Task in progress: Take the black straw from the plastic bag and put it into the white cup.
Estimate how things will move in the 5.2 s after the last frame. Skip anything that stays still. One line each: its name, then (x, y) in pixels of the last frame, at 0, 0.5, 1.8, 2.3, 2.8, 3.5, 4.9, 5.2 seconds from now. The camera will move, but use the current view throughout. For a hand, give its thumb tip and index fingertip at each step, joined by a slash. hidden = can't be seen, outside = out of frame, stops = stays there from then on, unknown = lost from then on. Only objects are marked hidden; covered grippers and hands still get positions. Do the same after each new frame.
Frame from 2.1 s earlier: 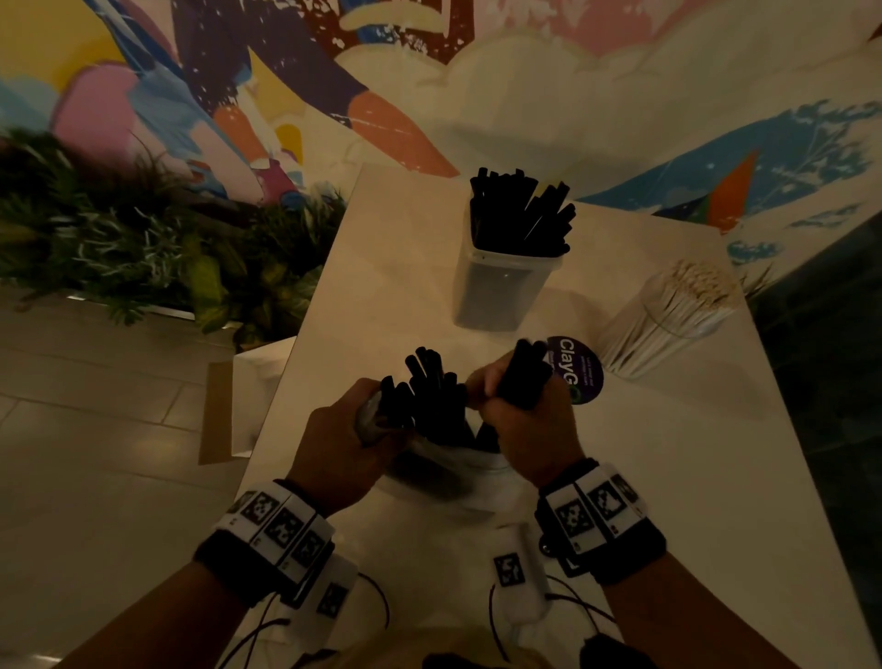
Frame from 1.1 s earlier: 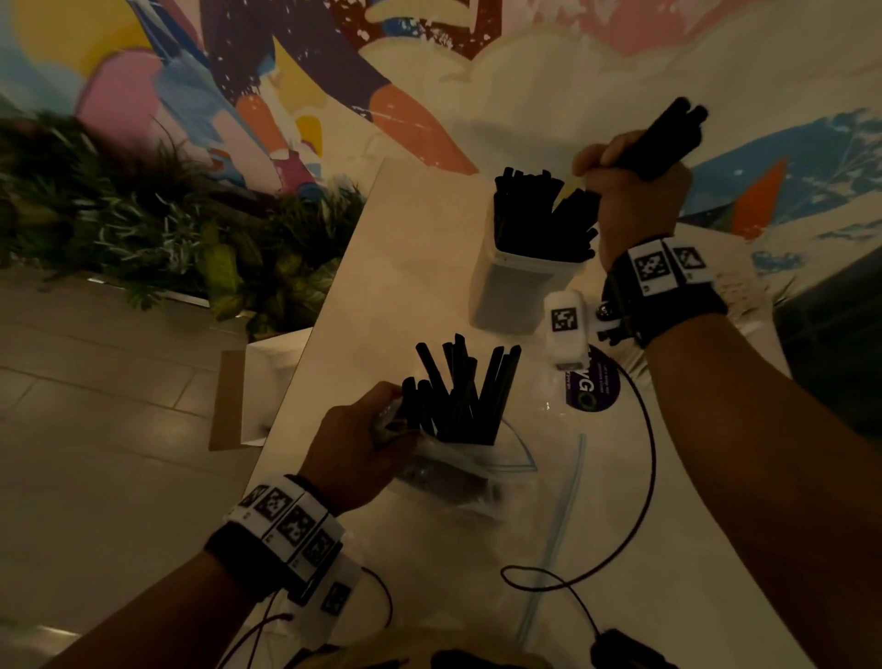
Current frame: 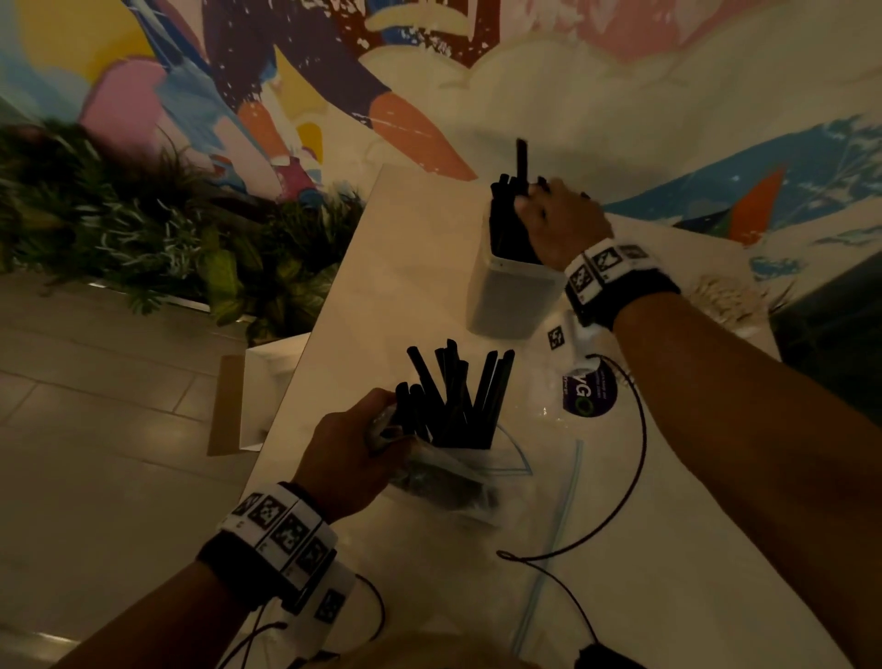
bunch of black straws: hidden hidden (498, 412) (509, 412) (505, 428) (630, 305) (572, 189) hidden
left hand: (415, 440)/(411, 408) (413, 442)/(410, 406) (444, 432)/(434, 392) (439, 443)/(440, 400) (440, 443)/(434, 407) (438, 439)/(426, 406) (428, 444)/(419, 406) (429, 442)/(421, 404)
right hand: (520, 197)/(533, 189) (487, 221)/(506, 193) (465, 423)/(473, 389) (481, 415)/(485, 410) (472, 432)/(467, 443) (566, 323)/(597, 308) (553, 130)/(629, 106) (542, 143)/(554, 106)

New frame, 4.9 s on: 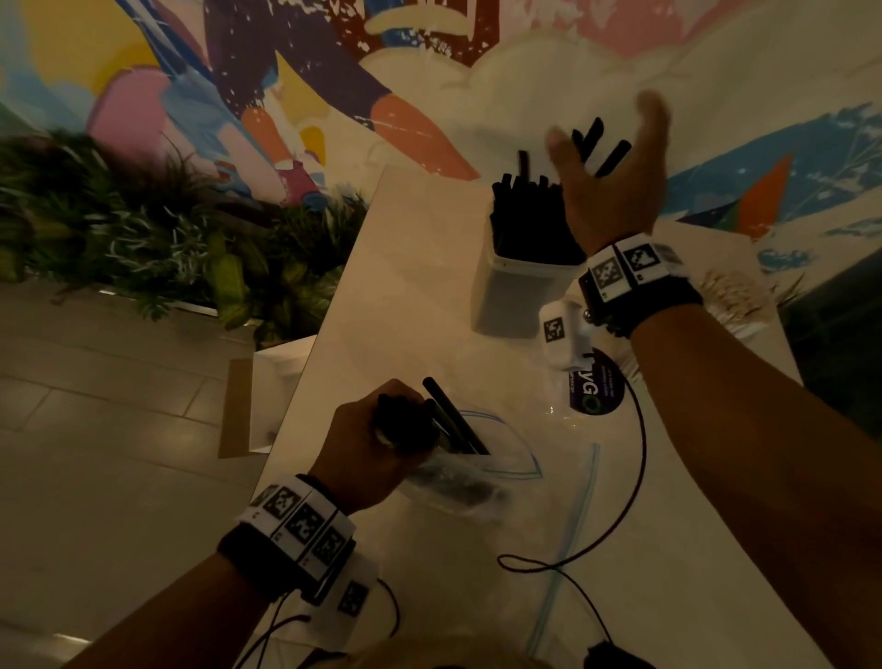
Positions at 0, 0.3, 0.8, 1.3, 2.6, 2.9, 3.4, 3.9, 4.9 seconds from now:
bunch of black straws: hidden hidden hidden hidden (530, 418) (531, 414) (633, 308) (682, 157) (593, 199)
right hand: (555, 128)/(632, 102) (544, 141)/(556, 104) (475, 177)/(483, 152) (495, 279)/(488, 236) (506, 421)/(517, 412) (498, 432)/(510, 420) (586, 306)/(632, 294) (626, 151)/(664, 137) (550, 182)/(576, 205)

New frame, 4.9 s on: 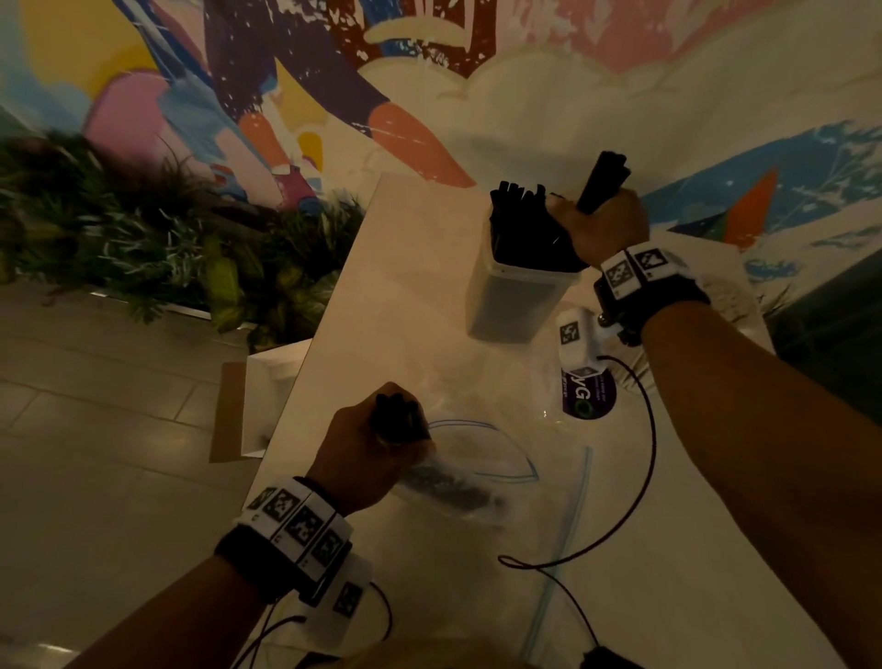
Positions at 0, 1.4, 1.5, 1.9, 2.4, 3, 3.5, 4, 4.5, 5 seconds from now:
clear plastic zip bag: (464, 473) (452, 478) (447, 481) (436, 477) (452, 487) (472, 468) (478, 465) stops
bunch of black straws: hidden hidden hidden (455, 429) (465, 430) (488, 424) (548, 403) (540, 408) (696, 158) (622, 123)
left hand: (431, 444)/(418, 424) (425, 504)/(408, 364) (420, 495)/(409, 367) (435, 474)/(437, 396) (438, 457)/(424, 414) (458, 440)/(453, 407) (435, 421)/(436, 406) (427, 419)/(430, 406) (426, 424)/(429, 411) (419, 430)/(422, 414)
right hand: (544, 191)/(569, 213) (477, 453)/(456, 414) (460, 476)/(452, 407) (413, 461)/(443, 367) (434, 451)/(444, 434) (460, 430)/(453, 410) (511, 395)/(505, 401) (503, 396)/(498, 405) (652, 115)/(651, 118) (599, 67)/(592, 77)

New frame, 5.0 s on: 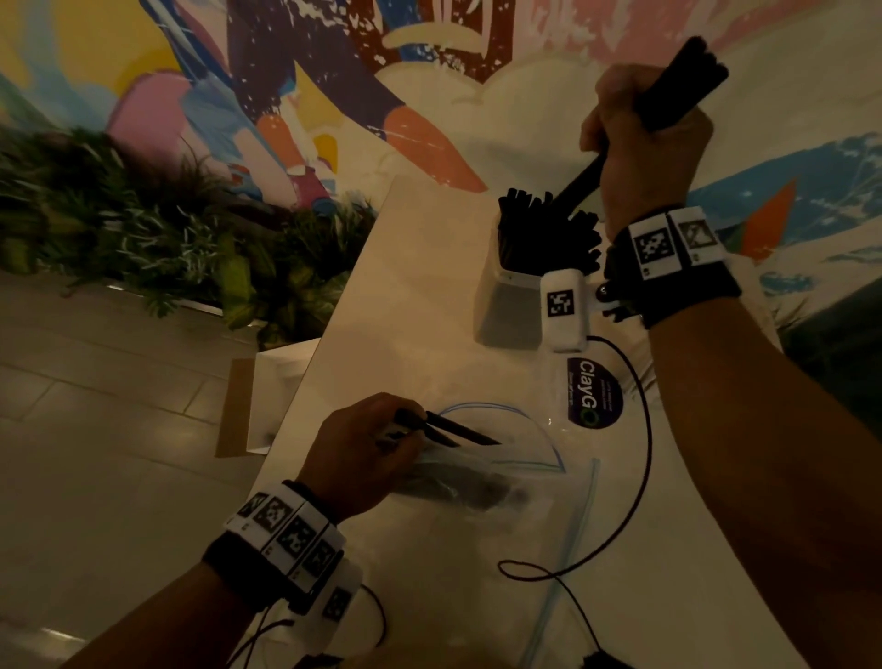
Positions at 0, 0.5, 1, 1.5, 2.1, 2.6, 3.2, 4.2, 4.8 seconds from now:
clear plastic zip bag: (478, 469) (482, 468) (484, 469) (484, 468) (482, 464) (475, 461) (453, 473) (458, 449) (465, 451)
bunch of black straws: (634, 132) (644, 147) (636, 148) (608, 161) (556, 200) hidden hidden hidden hidden
bunch of black straws: hidden hidden hidden hidden hidden hidden (456, 445) (536, 433) (576, 380)
left hand: (421, 433)/(424, 418) (424, 431)/(430, 417) (423, 431)/(431, 416) (421, 432)/(428, 416) (421, 427)/(428, 412) (425, 438)/(429, 397) (428, 447)/(438, 374) (427, 449)/(415, 362) (424, 447)/(414, 366)
right hand: (612, 77)/(604, 87) (609, 109)/(607, 121) (605, 108)/(604, 123) (578, 124)/(574, 137) (571, 120)/(620, 76) (479, 368)/(472, 355) (438, 463)/(447, 433) (495, 436)/(511, 435) (520, 389)/(546, 384)

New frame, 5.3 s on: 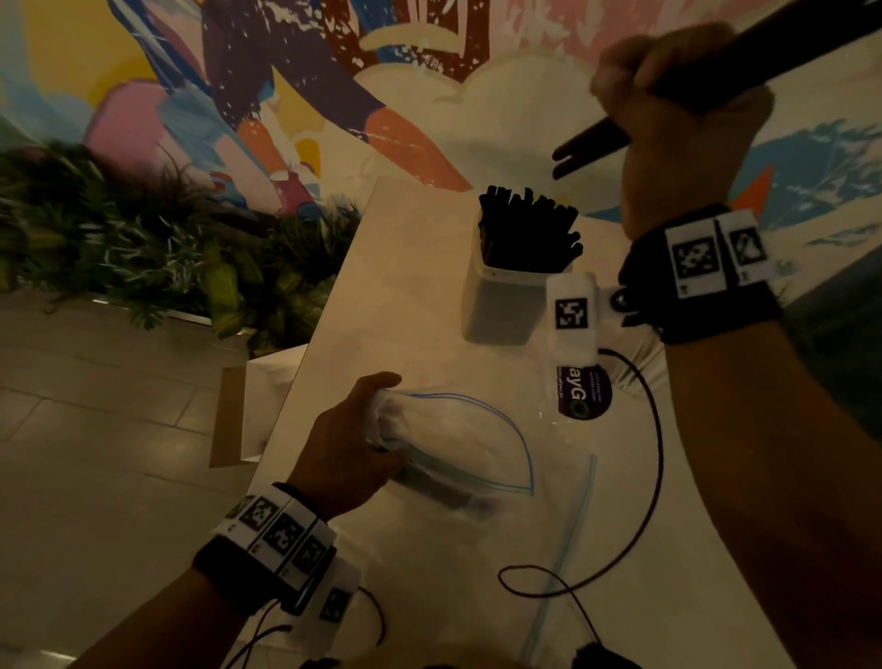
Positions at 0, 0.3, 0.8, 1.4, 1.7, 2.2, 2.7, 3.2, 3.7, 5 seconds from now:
clear plastic zip bag: (452, 452) (452, 454) (454, 453) (452, 453) (452, 454) (452, 452) (450, 451) (450, 448) (442, 426) (471, 436)
bunch of black straws: (710, 80) (611, 153) (618, 140) (588, 128) (634, 113) (565, 168) (558, 175) hidden hidden hidden
bunch of black straws: hidden hidden hidden hidden hidden hidden hidden hidden (452, 453) (619, 398)
left hand: (408, 450)/(397, 374) (409, 450)/(398, 375) (407, 450)/(402, 375) (409, 447)/(398, 377) (406, 445)/(395, 376) (404, 443)/(396, 374) (404, 444)/(393, 374) (405, 452)/(385, 366) (420, 440)/(413, 365) (419, 454)/(393, 397)
right hand: (590, 78)/(645, 42) (535, 170)/(564, 155) (545, 164)/(574, 149) (534, 144)/(557, 129) (579, 133)/(602, 113) (520, 191)/(533, 178) (541, 112)/(641, 75) (510, 159)/(528, 155) (438, 477)/(432, 426) (565, 393)/(578, 399)

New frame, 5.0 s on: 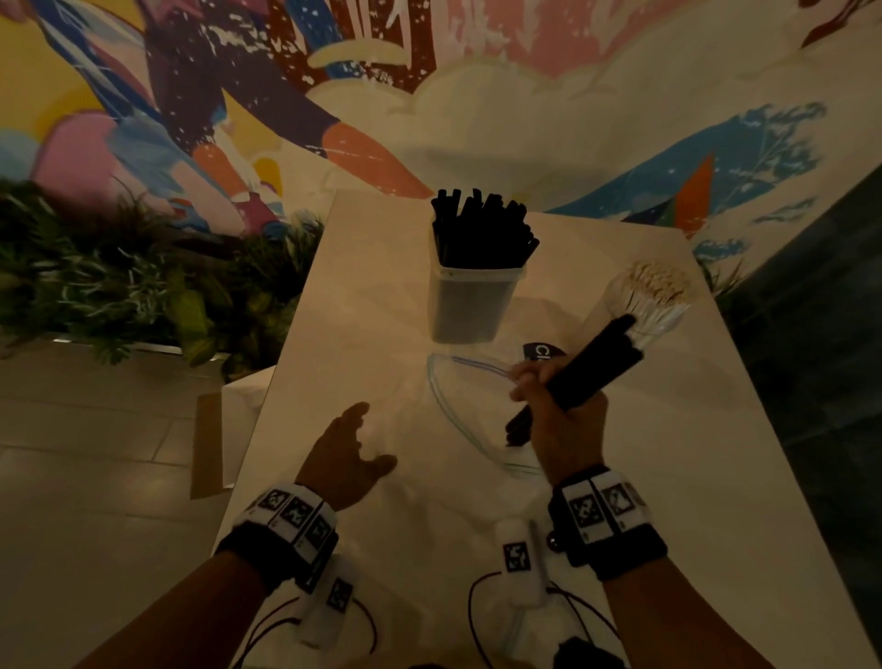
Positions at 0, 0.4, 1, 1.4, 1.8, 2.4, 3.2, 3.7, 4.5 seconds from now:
clear plastic zip bag: (448, 435) (444, 446) (479, 419) (475, 450) (455, 458) (458, 501) stops
bunch of black straws: (575, 379) (503, 425) (619, 417) (641, 437) (579, 494) (598, 554) (584, 481) (649, 241) (510, 171)
left hand: (395, 457)/(366, 403) (406, 428)/(386, 412) (405, 382)/(402, 377) (383, 362)/(354, 374) (390, 448)/(373, 466) (372, 455)/(346, 471) (401, 418)/(377, 425) (443, 274)/(406, 223) (500, 266)/(450, 210)
right hand: (526, 381)/(536, 384) (451, 494)/(460, 427) (567, 398)/(577, 415) (594, 411)/(590, 432) (529, 509)/(534, 511) (543, 563)/(548, 568) (561, 469)/(569, 474) (593, 235)/(593, 247) (462, 170)/(472, 193)

